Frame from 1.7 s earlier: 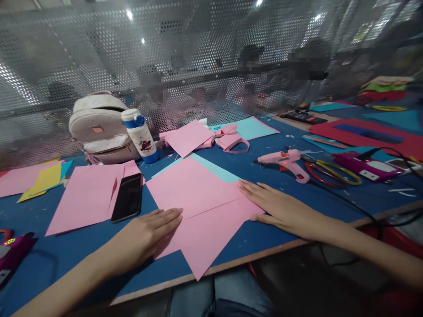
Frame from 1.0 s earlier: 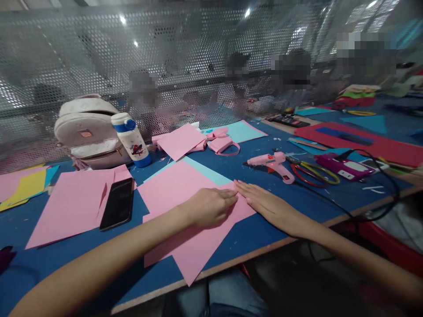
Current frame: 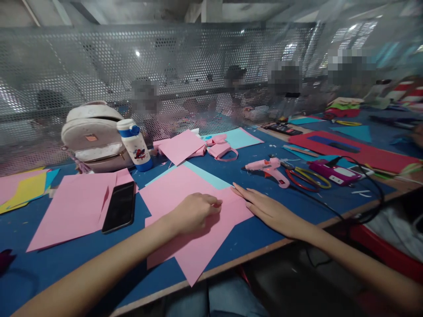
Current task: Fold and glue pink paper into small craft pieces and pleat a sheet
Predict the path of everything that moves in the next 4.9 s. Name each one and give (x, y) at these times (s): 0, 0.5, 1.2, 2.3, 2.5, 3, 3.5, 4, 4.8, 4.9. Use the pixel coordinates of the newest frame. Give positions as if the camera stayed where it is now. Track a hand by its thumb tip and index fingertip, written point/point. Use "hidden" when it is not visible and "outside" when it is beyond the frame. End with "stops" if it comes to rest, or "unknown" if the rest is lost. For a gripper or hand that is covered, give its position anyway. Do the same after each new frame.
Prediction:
creased pink paper sheet: (202, 225) (199, 223) (198, 224) (194, 221) (196, 220) (197, 218) (194, 209) (193, 209) (183, 203) (183, 203)
left hand: (210, 214)/(220, 214) (140, 245)/(174, 231) (120, 252)/(154, 240) (165, 257)/(161, 213) (164, 246)/(160, 204) (164, 206)/(174, 203) (159, 201)/(168, 190) (171, 197)/(172, 190) (175, 189)/(173, 192) (176, 189)/(175, 191)
right hand: (244, 203)/(232, 186) (244, 204)/(231, 186) (243, 205)/(230, 189) (233, 218)/(227, 193) (230, 214)/(223, 189) (218, 193)/(209, 195) (216, 184)/(212, 183) (211, 183)/(203, 180) (210, 206)/(194, 201) (209, 207)/(193, 203)

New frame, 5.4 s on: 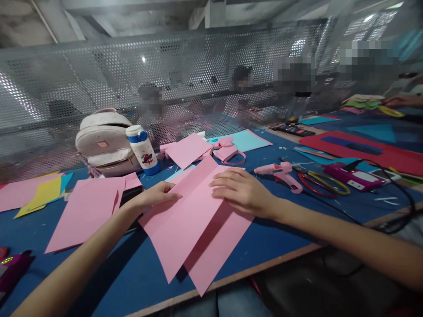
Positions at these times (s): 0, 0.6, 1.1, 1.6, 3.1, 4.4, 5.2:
creased pink paper sheet: (186, 210) (199, 205) (213, 215) (208, 201) (206, 206) (205, 206) (208, 209)
left hand: (183, 197)/(180, 199) (188, 203)/(191, 196) (215, 241)/(222, 237) (204, 235)/(212, 220) (200, 231)/(208, 209) (196, 227)/(207, 211) (202, 242)/(205, 215)
right hand: (223, 195)/(213, 197) (210, 173)/(220, 151) (219, 192)/(202, 171) (209, 175)/(192, 175) (208, 205)/(193, 196) (207, 203)/(194, 198) (198, 201)/(185, 194)

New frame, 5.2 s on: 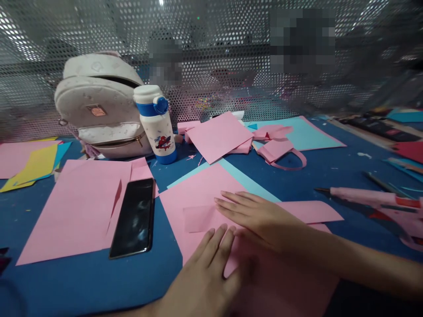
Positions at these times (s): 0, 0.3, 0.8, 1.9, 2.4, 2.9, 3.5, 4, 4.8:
creased pink paper sheet: (254, 247) (256, 249) (251, 252) (247, 239) (254, 245) (235, 273) (232, 256) (228, 247) (230, 249)
left hand: (239, 297)/(249, 256) (245, 307)/(252, 256) (246, 311)/(255, 257) (243, 315)/(255, 263) (233, 262)/(244, 248) (199, 211)/(211, 207) (203, 235)/(219, 221) (204, 234)/(223, 220) (205, 239)/(225, 230)
right hand: (235, 227)/(215, 209) (215, 222)/(199, 205) (191, 221)/(177, 207) (283, 226)/(257, 205) (284, 216)/(268, 207) (290, 276)/(265, 272) (253, 292)/(224, 255) (224, 198)/(213, 184) (211, 177)/(207, 177)

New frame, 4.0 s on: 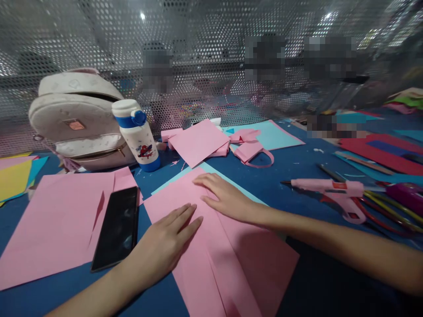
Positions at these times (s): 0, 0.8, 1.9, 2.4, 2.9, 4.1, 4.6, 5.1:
creased pink paper sheet: (208, 242) (210, 245) (210, 247) (209, 251) (209, 252) (210, 242) stops
left hand: (187, 234)/(203, 219) (187, 238)/(205, 227) (186, 239)/(206, 235) (188, 244)/(207, 228) (188, 242)/(207, 225) (209, 302)/(252, 304) (207, 302)/(254, 311) (207, 303)/(255, 309)
right hand: (204, 198)/(194, 186) (193, 181)/(189, 181) outside/(226, 276) outside/(230, 289) (266, 304)/(243, 294) outside/(262, 315) outside/(264, 312) (274, 308)/(247, 271)

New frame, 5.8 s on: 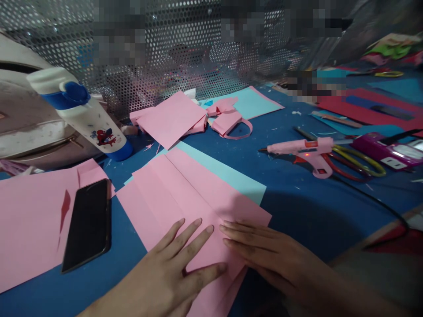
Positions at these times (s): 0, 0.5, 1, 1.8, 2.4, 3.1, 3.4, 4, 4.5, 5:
left hand: (191, 271)/(225, 264) (188, 273)/(223, 256) (185, 274)/(221, 253) (185, 275)/(222, 259) (184, 278)/(223, 262) (196, 284)/(223, 261) (197, 285)/(222, 260) (198, 291)/(222, 262) (197, 293)/(221, 263) (201, 289)/(221, 259)
right hand: (244, 259)/(220, 245) (244, 258)/(221, 246) (242, 248)/(217, 228) (277, 272)/(248, 257) (232, 222)/(209, 216) (213, 223)/(190, 201) (207, 221)/(184, 196) (181, 211)/(161, 186) (156, 202)/(144, 172) (144, 190)/(132, 163)

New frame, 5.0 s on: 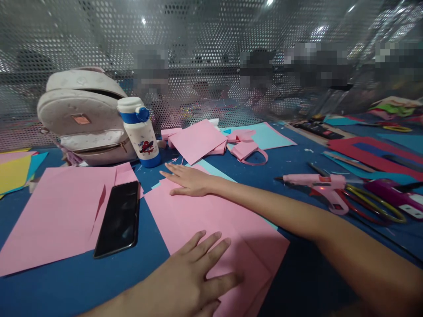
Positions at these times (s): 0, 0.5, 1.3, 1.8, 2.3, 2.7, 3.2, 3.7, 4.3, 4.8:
creased pink paper sheet: (208, 227) (208, 222) (207, 226) (211, 239) (214, 231) (219, 228) (219, 229) (217, 221) (216, 226) (218, 231)
small flat pink paper sheet: (196, 141) (196, 141) (202, 140) (208, 142) stops
left hand: (221, 304)/(242, 276) (220, 285)/(242, 271) (220, 303)/(244, 276) (197, 215)/(202, 193) (200, 199)/(201, 181) (231, 257)/(235, 214) (254, 304)/(269, 271) unknown
right hand: (169, 197)/(161, 172) (165, 182)/(160, 168) (168, 160)/(168, 152) (172, 158)/(170, 154) (234, 217)/(214, 214) (238, 194)/(231, 192) (239, 202)/(231, 206) (239, 211)/(228, 210) (240, 194)/(231, 194) (241, 197)/(232, 194)

